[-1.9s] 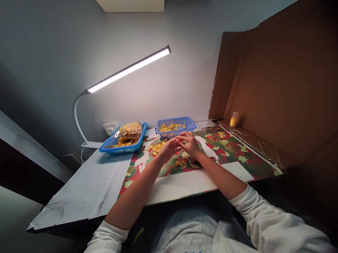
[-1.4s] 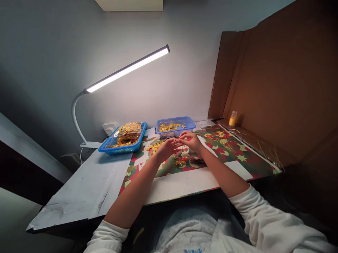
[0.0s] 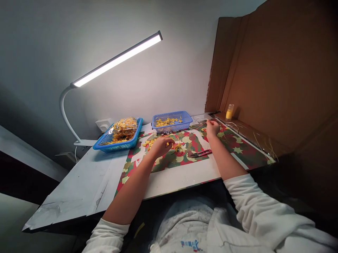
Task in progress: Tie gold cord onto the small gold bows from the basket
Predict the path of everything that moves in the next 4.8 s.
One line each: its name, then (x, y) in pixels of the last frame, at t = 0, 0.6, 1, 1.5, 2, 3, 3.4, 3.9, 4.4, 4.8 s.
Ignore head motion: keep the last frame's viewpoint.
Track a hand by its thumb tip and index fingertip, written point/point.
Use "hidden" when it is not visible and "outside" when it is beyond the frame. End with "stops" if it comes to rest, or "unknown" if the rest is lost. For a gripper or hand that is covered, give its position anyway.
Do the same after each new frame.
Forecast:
small gold bow with loop: (168, 144) (176, 147) (176, 146) hidden hidden (174, 148) (174, 146) stops
thin gold cord: (208, 121) (179, 138) (179, 141) (185, 140) (186, 137) (181, 140) (179, 142) stops
left hand: (170, 144)/(175, 146) (177, 141)/(175, 145) (178, 140)/(176, 144) (182, 148)/(183, 150) (180, 147)/(182, 149) (175, 148)/(179, 145) (176, 147)/(177, 145) stops
right hand: (207, 121)/(207, 123) (183, 141)/(183, 137) (180, 146)/(182, 146) (187, 139)/(189, 139) (190, 133)/(190, 134) (185, 141)/(182, 139) (178, 145)/(178, 146) (179, 144)/(178, 146) (179, 143)/(178, 144) (181, 143)/(178, 143)

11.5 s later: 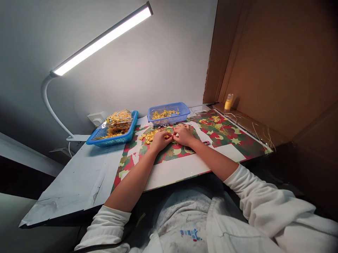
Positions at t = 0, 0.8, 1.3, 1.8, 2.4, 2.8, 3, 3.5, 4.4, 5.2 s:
small gold bow with loop: (168, 137) (168, 137) (168, 137) (168, 136) (171, 137) (171, 137) (168, 136) (170, 130) stops
left hand: (172, 137)/(172, 138) (171, 138)/(172, 138) (170, 137)/(172, 138) (171, 137)/(172, 138) (171, 138)/(172, 139) (171, 138)/(172, 140) (174, 135)/(172, 137) (170, 129)/(168, 130) (171, 132)/(168, 133) (170, 131)/(167, 135)
right hand: (174, 136)/(174, 137) (173, 135)/(174, 140) (174, 135)/(175, 140) (173, 135)/(175, 139) (174, 130)/(180, 134) (174, 128)/(179, 133) (175, 125)/(179, 130) (171, 134)/(174, 131) (175, 130)/(174, 131) (176, 129)/(173, 131)

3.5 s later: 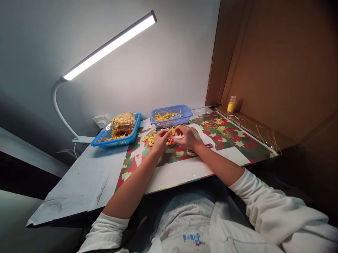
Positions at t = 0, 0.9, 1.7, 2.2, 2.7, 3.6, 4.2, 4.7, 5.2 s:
left hand: (172, 131)/(171, 133) (174, 134)/(171, 135) (172, 134)/(170, 137) (172, 133)/(171, 135) (171, 133)/(172, 135) (173, 139)/(173, 139) (171, 132)/(166, 133) (171, 132)/(166, 131) (170, 136)/(169, 136)
right hand: (173, 137)/(176, 134) (177, 132)/(176, 133) (178, 131)/(176, 134) (175, 135)/(175, 134) (173, 133)/(175, 135) (172, 138)/(172, 140) (172, 137)/(173, 136) (173, 133)/(174, 135) (175, 134)/(175, 137)

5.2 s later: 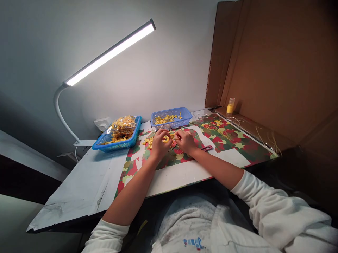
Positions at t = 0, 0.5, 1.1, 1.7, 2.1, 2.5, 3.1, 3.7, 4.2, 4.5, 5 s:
small gold bow with loop: (172, 136) (172, 137) (172, 138) (167, 148) (171, 172) (173, 179) (174, 179) (173, 168) (171, 168) (172, 163) (174, 164)
thin gold cord: hidden hidden hidden hidden (185, 148) (186, 157) (186, 158) (176, 164) (192, 147) (193, 144) (194, 144)
left hand: (170, 138)/(170, 138) (171, 135)/(169, 141) (171, 136)/(168, 142) (169, 143)/(169, 151) (171, 167)/(166, 177) (170, 174)/(165, 185) (171, 175)/(165, 185) (172, 164)/(167, 176) (171, 161)/(169, 162) (173, 167)/(171, 164) (172, 166)/(171, 166)
right hand: (175, 136)/(176, 139) (174, 137)/(174, 140) (175, 135)/(178, 139) (177, 148)/(175, 142) (180, 160)/(187, 166) (189, 150)/(193, 156) (190, 147)/(195, 153) (174, 175)/(173, 163) (177, 163)/(173, 165) (176, 163)/(174, 162) (179, 163)/(176, 163)

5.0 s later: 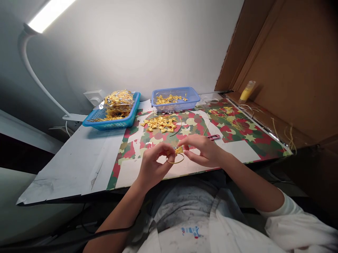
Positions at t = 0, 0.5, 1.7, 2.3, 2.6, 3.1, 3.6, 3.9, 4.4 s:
small gold bow with loop: (177, 153) (178, 153) (180, 159) (182, 157) (180, 156) (180, 157) (182, 159) (181, 161) (179, 158)
thin gold cord: (204, 133) (203, 134) (180, 145) (187, 151) (201, 135) (203, 133) (203, 133) (203, 134) (202, 136)
left hand: (174, 155)/(174, 155) (173, 157)/(174, 157) (180, 159)/(177, 160) (181, 157)/(180, 158) (179, 158)/(180, 159) (181, 159)/(178, 159) (181, 159)/(175, 159) (181, 159)/(176, 160) (181, 155)/(176, 158)
right hand: (183, 152)/(180, 151) (181, 154)/(194, 159) (182, 136)/(191, 146) (185, 161)/(190, 160) (183, 158)/(184, 157) (182, 155)/(186, 159) (189, 158)/(191, 162) (189, 159)/(190, 163) (184, 156)/(189, 165)

